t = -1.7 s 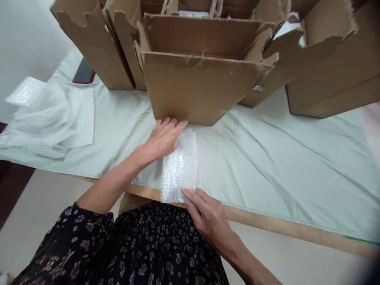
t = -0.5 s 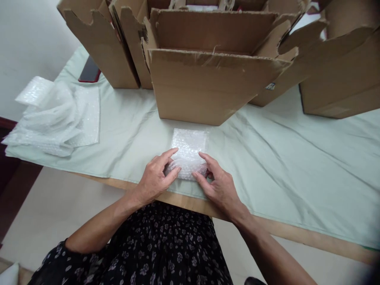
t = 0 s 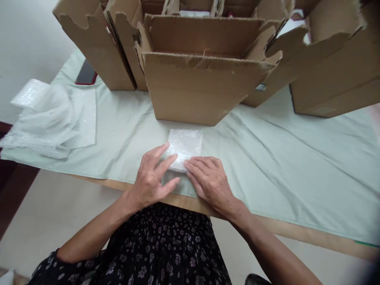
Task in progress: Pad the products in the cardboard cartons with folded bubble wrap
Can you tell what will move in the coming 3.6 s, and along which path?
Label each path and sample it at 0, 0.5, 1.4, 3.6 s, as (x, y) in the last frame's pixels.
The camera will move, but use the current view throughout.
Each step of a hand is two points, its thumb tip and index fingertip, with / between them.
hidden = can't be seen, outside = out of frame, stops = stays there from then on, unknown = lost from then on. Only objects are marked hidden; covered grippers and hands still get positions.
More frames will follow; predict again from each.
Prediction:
small folded bubble wrap: (185, 150) (186, 153) (194, 169) (165, 60)
left hand: (175, 173)/(178, 156) (173, 153)/(178, 145) (187, 177)/(188, 143) (162, 96)/(139, 63)
right hand: (189, 171)/(183, 166) (188, 169)/(186, 159) (191, 180)/(188, 151) (311, 71)/(313, 53)

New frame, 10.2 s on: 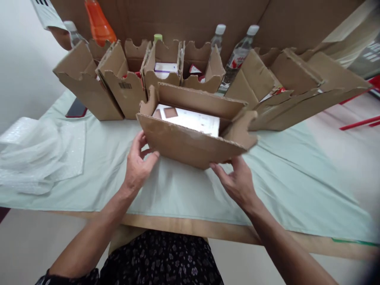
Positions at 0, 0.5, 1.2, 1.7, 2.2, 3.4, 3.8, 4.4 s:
cardboard carton with white product box: (191, 131) (177, 113) stops
long bubble wrap sheet: (21, 131) (21, 131) (21, 131) (32, 132) hidden (215, 166) (229, 136) (199, 178)
left hand: (157, 151)/(150, 129) (153, 148)/(143, 128) (48, 154)/(34, 142) (22, 129)/(15, 128) unknown
right hand: (211, 162)/(219, 156) (197, 145)/(198, 143) (197, 146)/(199, 142) (197, 147)/(199, 143) (202, 149)/(202, 150) (243, 161)/(238, 159) unknown

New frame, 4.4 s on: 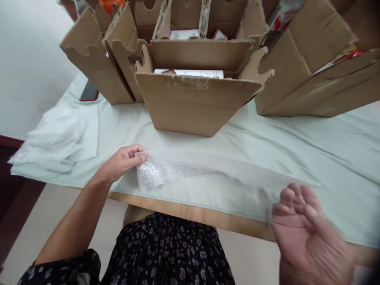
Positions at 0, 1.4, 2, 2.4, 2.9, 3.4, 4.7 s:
long bubble wrap sheet: (217, 169) (195, 164) (191, 168) (192, 169) (200, 175) (193, 171) (191, 168)
left hand: (149, 158)/(146, 157) (162, 174)/(162, 168) (193, 179)/(193, 179) (189, 172)/(189, 176) (154, 164)/(160, 164) (134, 147)/(134, 147) (163, 166)/(159, 145)
right hand: (294, 199)/(301, 186) (234, 169)/(230, 169) (231, 178)/(226, 181) (216, 179)/(215, 171) (257, 173)/(248, 170) (251, 155)/(255, 155) (223, 168)/(231, 147)

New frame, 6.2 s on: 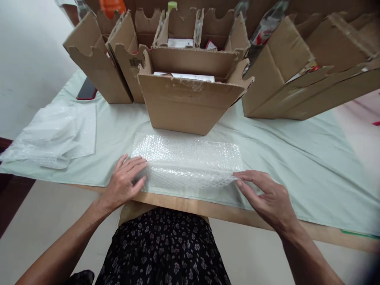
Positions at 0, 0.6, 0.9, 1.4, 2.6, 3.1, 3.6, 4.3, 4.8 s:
long bubble wrap sheet: (187, 164) (190, 163) (189, 162) (187, 157) (190, 157) (189, 156) (169, 167) (142, 160) (141, 160)
left hand: (144, 176)/(151, 163) (143, 183)/(151, 159) (134, 175)/(138, 152) (143, 170)/(146, 158) (143, 151)/(138, 141) (141, 152)/(137, 153) (123, 138)/(125, 130) (136, 110)/(138, 105) (134, 175)/(142, 166)
right hand: (238, 180)/(233, 179) (236, 168)/(238, 175) (235, 164)/(239, 173) (234, 163)/(238, 172) (243, 164)/(243, 162) (230, 154)/(233, 155) (205, 180)/(200, 162) (151, 205)/(140, 194) (149, 201)/(141, 195)

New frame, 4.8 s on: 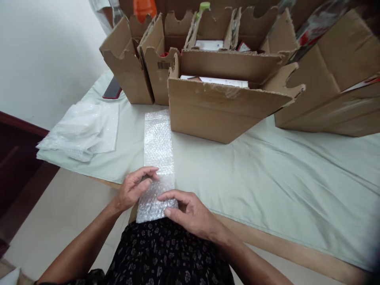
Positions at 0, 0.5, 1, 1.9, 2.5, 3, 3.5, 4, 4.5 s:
long bubble wrap sheet: (159, 165) (156, 147) (156, 146) (161, 158) (163, 164) (164, 169) (160, 163) (166, 169) (180, 181)
left hand: (151, 179)/(158, 170) (146, 164)/(141, 150) (143, 165)/(141, 152) (152, 179)/(155, 174) (153, 183)/(156, 177) (157, 186)/(159, 177) (151, 169)/(148, 158) (152, 170)/(145, 155) (175, 184)/(170, 157)
right hand: (164, 209)/(155, 201) (162, 177)/(177, 149) (170, 180)/(160, 172) (177, 180)/(171, 174) (175, 180)/(171, 176) (172, 183)/(166, 177) (172, 173)/(166, 168) (176, 173)/(171, 169) (178, 190)/(171, 171)

